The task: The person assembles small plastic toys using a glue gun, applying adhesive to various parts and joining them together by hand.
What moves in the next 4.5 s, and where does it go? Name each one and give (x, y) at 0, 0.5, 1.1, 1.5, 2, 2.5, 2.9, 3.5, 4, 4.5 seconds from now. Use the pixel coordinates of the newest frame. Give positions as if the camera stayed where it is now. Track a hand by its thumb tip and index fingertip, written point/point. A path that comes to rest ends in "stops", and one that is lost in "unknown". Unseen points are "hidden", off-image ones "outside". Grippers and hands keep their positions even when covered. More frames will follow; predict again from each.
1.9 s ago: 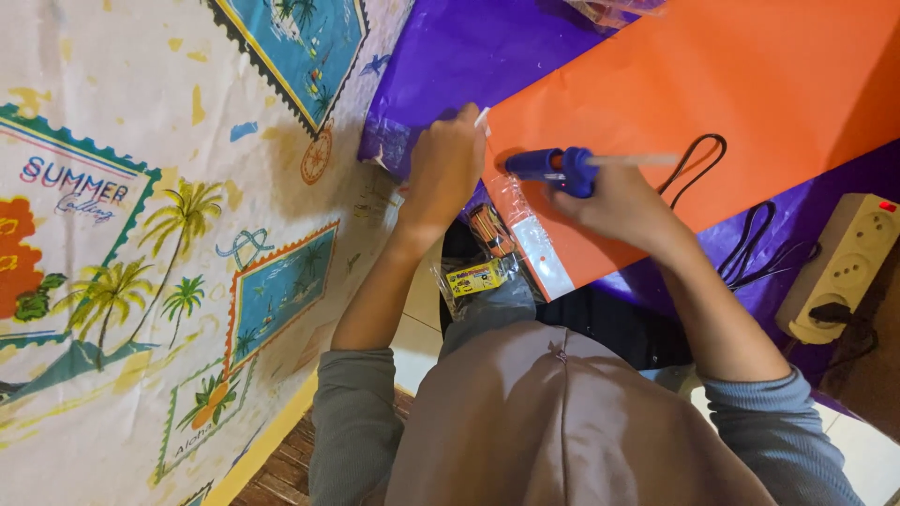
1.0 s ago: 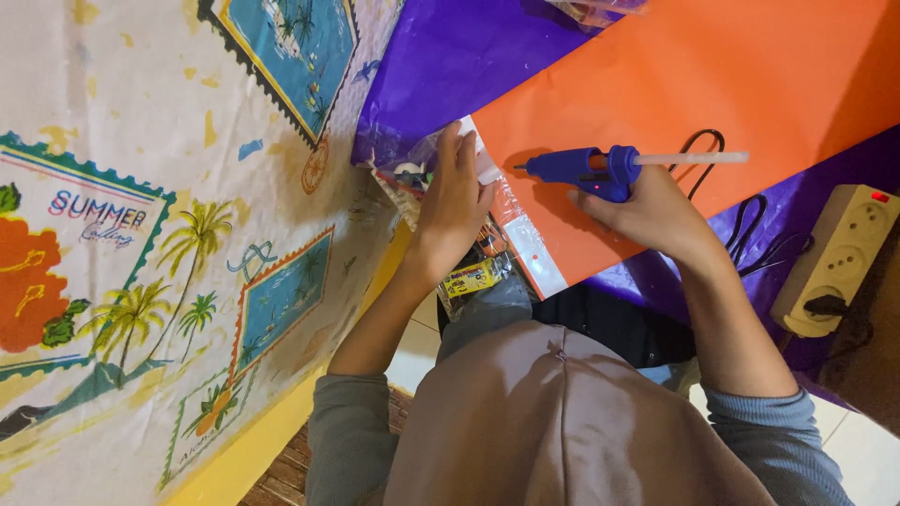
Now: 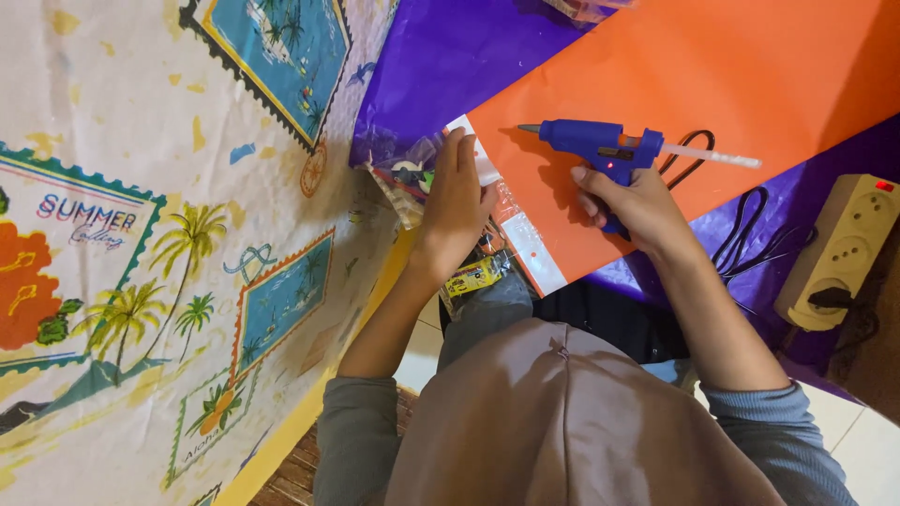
blue hot glue gun: (602, 143) (597, 148) (599, 151) (606, 151) (593, 163) (550, 172) (543, 170) stops
left hand: (492, 183)/(475, 138) (493, 181)/(480, 145) (494, 185)/(483, 150) (496, 181)/(485, 163) (484, 147)/(481, 129) (484, 137)/(481, 139) stops
right hand: (575, 172)/(581, 188) (571, 176)/(580, 188) (570, 179)/(581, 198) (580, 180)/(594, 201) (570, 190)/(584, 212) (544, 195)/(573, 204) stops

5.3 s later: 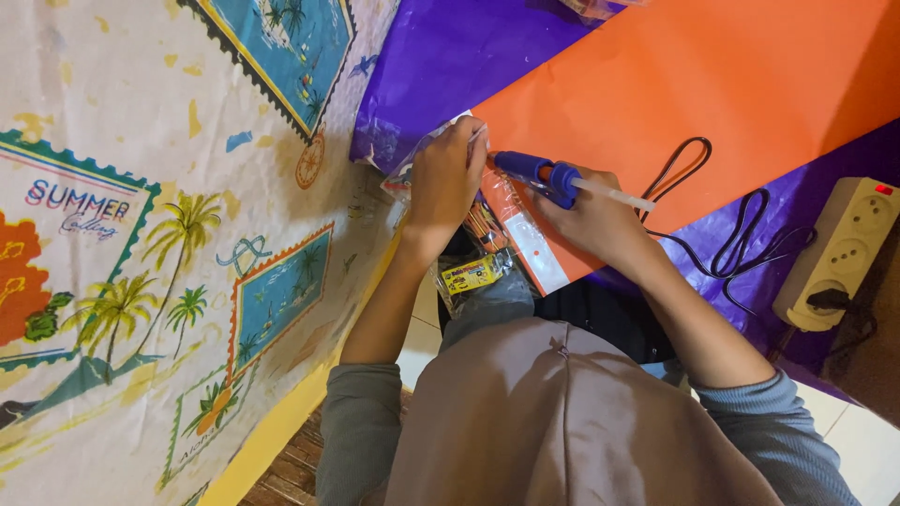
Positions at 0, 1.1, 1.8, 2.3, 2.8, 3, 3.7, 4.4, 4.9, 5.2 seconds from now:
blue hot glue gun: (540, 173) (545, 147) (557, 131) (570, 158) (593, 166) (592, 167) (591, 155) stops
left hand: (484, 134)/(482, 137) (485, 138)/(483, 138) (482, 141)/(481, 137) (483, 144)/(485, 138) (491, 164)/(490, 143) (490, 175)/(487, 125) (498, 186)/(495, 126) (504, 185)/(493, 130) (512, 190)/(489, 135) (506, 180)/(492, 181)
right hand: (538, 197)/(570, 210) (535, 181)/(564, 186) (547, 164)/(565, 177) (563, 185)/(596, 182) (589, 197)/(587, 188) (586, 198)/(583, 185) (576, 183)/(575, 193) (578, 187)/(572, 187) (578, 190)/(575, 195) (581, 190)/(580, 200)

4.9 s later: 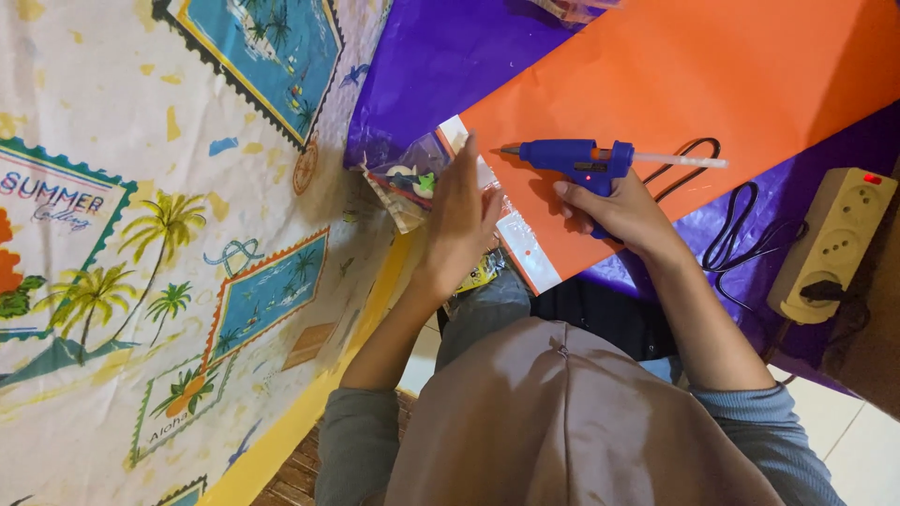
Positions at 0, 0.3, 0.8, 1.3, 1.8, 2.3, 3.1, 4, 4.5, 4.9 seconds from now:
blue hot glue gun: (577, 157) (579, 158) (580, 160) (577, 162) (573, 168) (555, 173) (545, 171) (549, 193) stops
left hand: (500, 190)/(476, 137) (491, 179)/(476, 180) (477, 167)/(464, 183) (488, 188)/(473, 177) (479, 161)/(473, 166) (478, 156)/(475, 158) (473, 156)/(470, 158) (481, 173)/(480, 170) (475, 178)/(483, 165) (483, 179)/(486, 170)
right hand: (564, 188)/(561, 193) (567, 189)/(566, 198) (566, 191)/(562, 193) (565, 192)/(563, 198) (562, 197)/(560, 201) (549, 198)/(548, 198) (536, 193)/(559, 199) (554, 219)/(559, 200) stops

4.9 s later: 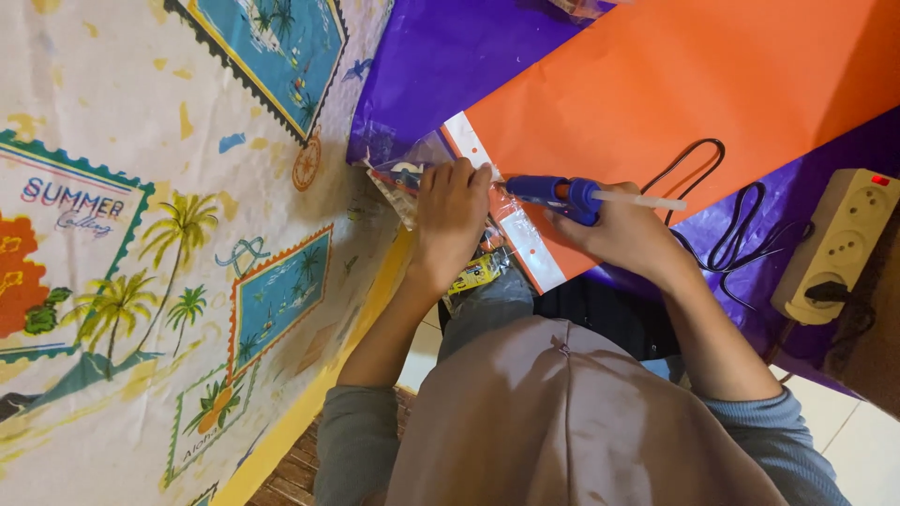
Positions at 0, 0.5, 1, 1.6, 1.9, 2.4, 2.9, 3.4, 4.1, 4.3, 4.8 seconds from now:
blue hot glue gun: (557, 194) (556, 190) (545, 189) (547, 191) (547, 191) (547, 192) (550, 190) (554, 188) (535, 217) stops
right hand: (558, 223)/(567, 206) (556, 220)/(565, 204) (548, 215)/(560, 209) (549, 214)/(569, 220) (547, 216)/(570, 222) (549, 218)/(570, 223) (551, 218)/(568, 223) (550, 214)/(575, 225) (561, 240)/(557, 211) (558, 239)/(553, 215) (548, 240)/(550, 214)

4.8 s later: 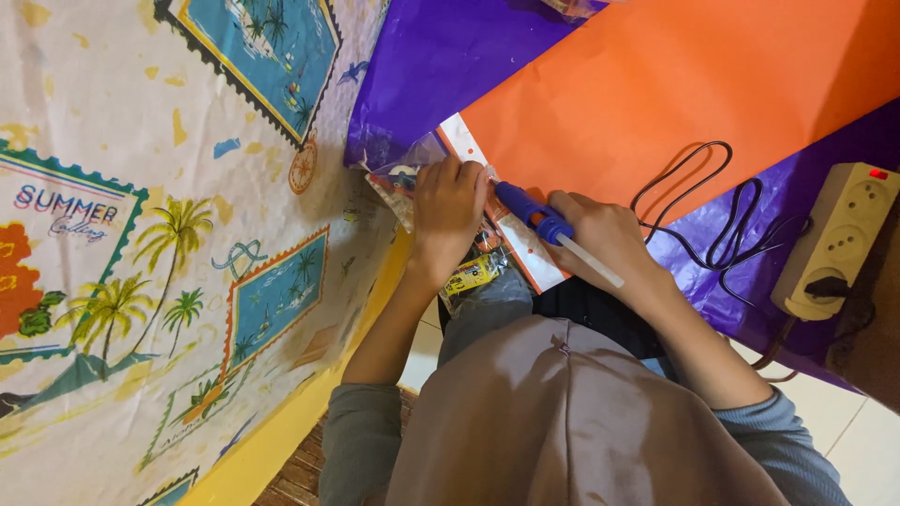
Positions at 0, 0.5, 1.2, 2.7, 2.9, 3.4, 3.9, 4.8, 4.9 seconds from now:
blue hot glue gun: (536, 215) (544, 205) (543, 211) (564, 207) (564, 209) (547, 210) (545, 207) (543, 214) (539, 217)
right hand: (550, 239)/(552, 213) (548, 230)/(561, 215) (551, 233)/(560, 214) (561, 230)/(571, 217) (562, 232)/(573, 217) (549, 232)/(560, 216) stops

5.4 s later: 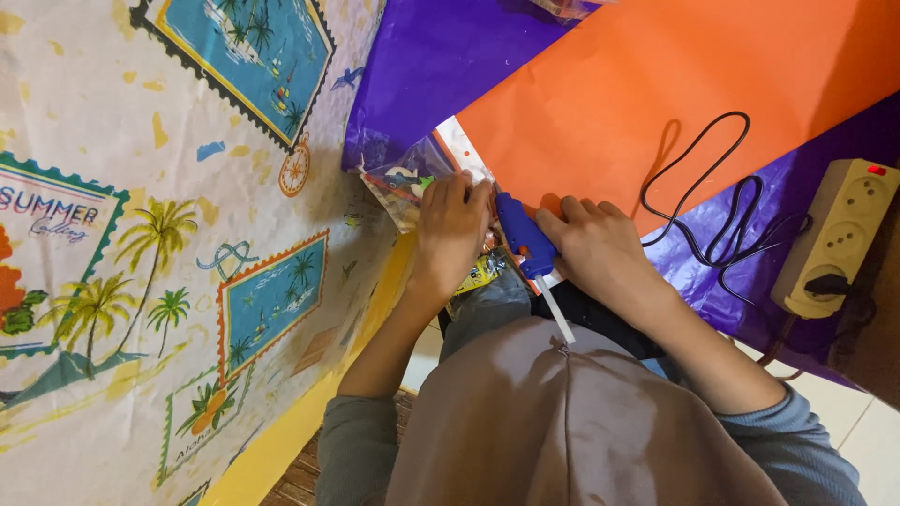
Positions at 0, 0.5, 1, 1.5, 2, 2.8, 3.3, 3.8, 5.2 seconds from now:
blue hot glue gun: (525, 236) (529, 238) (580, 202) (603, 190) (622, 178) (616, 176) (617, 173) (704, 148) (614, 203)
left hand: (483, 192)/(488, 184) (485, 190)/(487, 182) (483, 189)/(490, 177) (491, 204)/(489, 180) (493, 206)/(483, 186) (492, 195)/(480, 173) (504, 204)/(493, 179) (510, 205)/(501, 182) (608, 266)/(597, 251)
right hand: (561, 247)/(540, 215) (570, 252)/(543, 216) (587, 228)/(593, 200) (646, 198)/(633, 168) (677, 212)/(649, 160) (648, 209)/(633, 150) (632, 220)/(643, 158) (660, 227)/(656, 174) (628, 200)/(623, 181)

